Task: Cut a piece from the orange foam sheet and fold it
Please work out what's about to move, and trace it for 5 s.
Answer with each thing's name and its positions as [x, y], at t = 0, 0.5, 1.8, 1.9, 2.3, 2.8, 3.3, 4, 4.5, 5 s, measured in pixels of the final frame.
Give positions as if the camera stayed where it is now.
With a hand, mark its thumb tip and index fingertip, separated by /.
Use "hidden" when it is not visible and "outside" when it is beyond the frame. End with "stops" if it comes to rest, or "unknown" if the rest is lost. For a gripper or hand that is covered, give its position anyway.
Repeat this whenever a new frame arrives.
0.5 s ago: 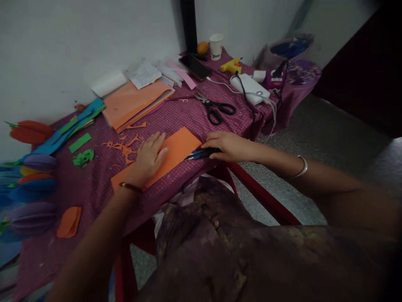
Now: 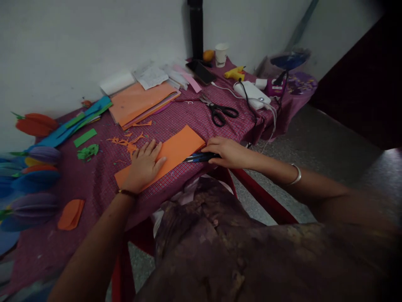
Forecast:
blue utility knife: [201, 158] [192, 165] [194, 164] [196, 161] [196, 161] [201, 161] [202, 165] [189, 175] [187, 178] [185, 175]
orange foam sheet: [161, 159] [164, 161] [166, 157] [166, 155] [168, 155] [172, 159] [173, 161] [172, 159] [171, 161] [168, 157]
left hand: [165, 159]/[161, 143] [165, 158]/[161, 143] [130, 196]/[136, 187] [136, 194]/[138, 187] [141, 194]/[144, 189] [156, 174]/[155, 168] [160, 174]/[160, 159] [163, 175]/[161, 159] [160, 176]/[158, 159] [157, 190]/[159, 175]
right hand: [209, 161]/[201, 154] [200, 167]/[192, 160] [205, 166]/[196, 159] [206, 164]/[196, 157] [207, 162]/[196, 156] [211, 164]/[203, 156] [214, 166]/[206, 161] [201, 176]/[193, 170] [200, 179]/[191, 172] [198, 175]/[190, 169]

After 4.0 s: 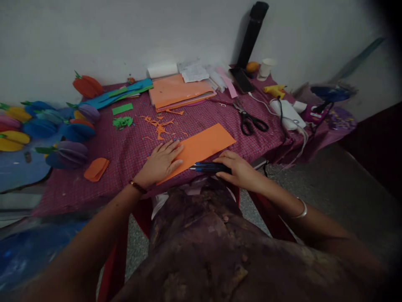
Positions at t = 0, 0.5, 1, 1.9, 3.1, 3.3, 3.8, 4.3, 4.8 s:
blue utility knife: [210, 168] [208, 170] [206, 167] [204, 170] [187, 174] [188, 176] [202, 152] [206, 110] [214, 113]
left hand: [182, 161]/[183, 147] [180, 161]/[181, 146] [174, 173]/[178, 161] [169, 154]/[167, 141] stops
right hand: [218, 174]/[212, 165] [216, 176]/[210, 167] [215, 172]/[210, 164] [212, 175]/[207, 167] [197, 179]/[192, 171] [198, 180]/[193, 172] [213, 157]/[209, 150] [213, 113]/[214, 110] [196, 164]/[184, 148]

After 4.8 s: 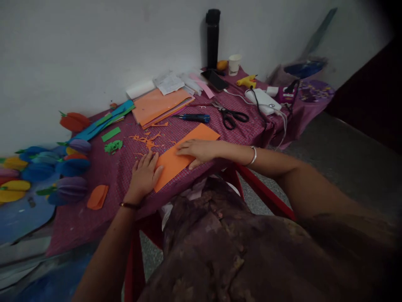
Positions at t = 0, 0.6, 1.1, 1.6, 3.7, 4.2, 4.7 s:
orange foam sheet: [182, 156] [182, 157] [182, 156] [182, 155] [157, 154] [157, 152] [153, 155]
left hand: [161, 166]/[157, 154] [151, 157]/[150, 165] [159, 153]/[156, 160] [161, 156]/[157, 160] [148, 172]/[140, 164] [161, 175]/[151, 164] [145, 173]/[146, 170]
right hand: [190, 169]/[175, 156] [187, 171]/[170, 153] [185, 171]/[169, 153] [182, 169]/[167, 153] [165, 166]/[168, 154] [169, 162]/[169, 152] [177, 165]/[173, 163]

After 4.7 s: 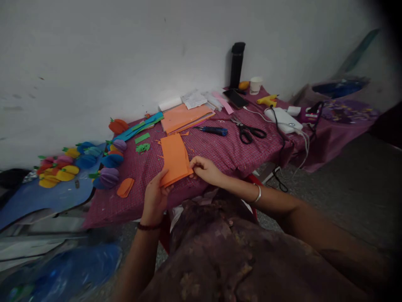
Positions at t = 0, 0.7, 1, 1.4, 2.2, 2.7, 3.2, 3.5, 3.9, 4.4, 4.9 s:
orange foam sheet: [175, 159] [178, 155] [182, 154] [181, 153] [185, 155] [188, 162] [191, 162] [203, 158] [209, 141] [202, 168] [197, 163]
orange foam sheet: hidden hidden hidden hidden [177, 159] [159, 153] [142, 147] [151, 161] stops
left hand: [167, 172]/[167, 170] [185, 178]/[176, 167] [185, 181]/[174, 166] [176, 184]/[174, 166] [177, 168]/[177, 168] unknown
right hand: [194, 170]/[191, 168] [193, 166]/[190, 169] [193, 166]/[194, 170] [196, 161]/[198, 165] [194, 164]/[195, 165] [198, 162]/[193, 162] [201, 162]/[196, 161] [214, 157]/[212, 157] [218, 154]/[215, 155] [203, 167]/[201, 169] [227, 176]/[211, 170]

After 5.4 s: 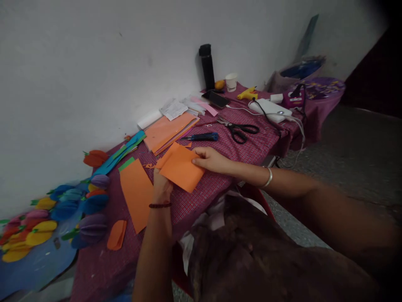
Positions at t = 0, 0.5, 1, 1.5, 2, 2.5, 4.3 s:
orange foam sheet: [182, 167] [184, 165] [187, 159] stops
right hand: [192, 165]/[192, 163] [188, 157]/[194, 158] [191, 153]/[196, 155] [192, 152]/[195, 154] [192, 152]/[196, 155] [193, 152]/[197, 155] [191, 145]/[194, 148]

